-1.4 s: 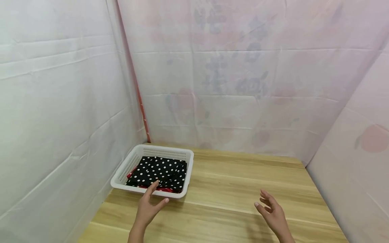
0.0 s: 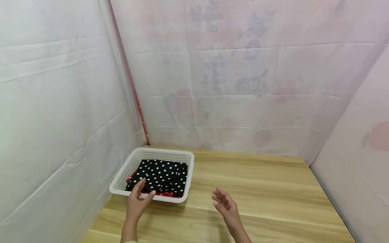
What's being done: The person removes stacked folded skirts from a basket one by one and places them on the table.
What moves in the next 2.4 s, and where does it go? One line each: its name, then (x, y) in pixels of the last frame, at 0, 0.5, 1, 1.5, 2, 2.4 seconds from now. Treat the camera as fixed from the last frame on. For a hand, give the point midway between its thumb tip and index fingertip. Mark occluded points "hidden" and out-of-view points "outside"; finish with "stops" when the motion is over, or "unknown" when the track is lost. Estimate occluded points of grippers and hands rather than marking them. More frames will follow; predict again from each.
left hand: (151, 187) (146, 180) (146, 174) (142, 176) stops
right hand: (219, 198) (196, 191) (181, 185) (176, 185) (176, 185) (174, 182)

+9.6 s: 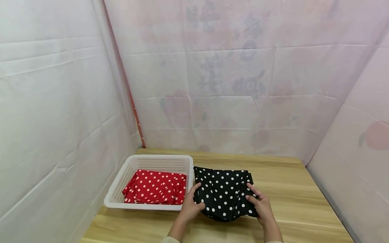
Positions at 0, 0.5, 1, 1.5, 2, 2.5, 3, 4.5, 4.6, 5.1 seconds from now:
left hand: (207, 196) (213, 199) (210, 203) (208, 204) (209, 204) (217, 206) (215, 203) (149, 187) (147, 187) (139, 181)
right hand: (251, 192) (250, 190) (249, 197) (254, 202) (255, 200) (255, 197) (253, 196) (194, 189) (192, 189) (182, 184)

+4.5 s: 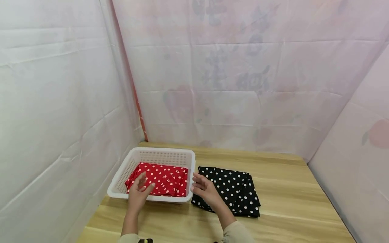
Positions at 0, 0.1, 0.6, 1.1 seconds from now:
left hand: (152, 180) (150, 179) (142, 174) unknown
right hand: (196, 183) (193, 182) (184, 177) unknown

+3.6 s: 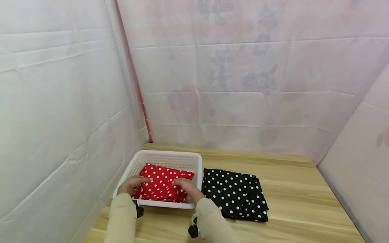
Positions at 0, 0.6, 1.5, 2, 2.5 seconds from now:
red polka-dot skirt: (163, 183) (162, 183) (162, 175) stops
left hand: (149, 181) (148, 183) (146, 170) (141, 167) (142, 171)
right hand: (176, 184) (179, 186) (181, 176) (188, 170) (191, 170)

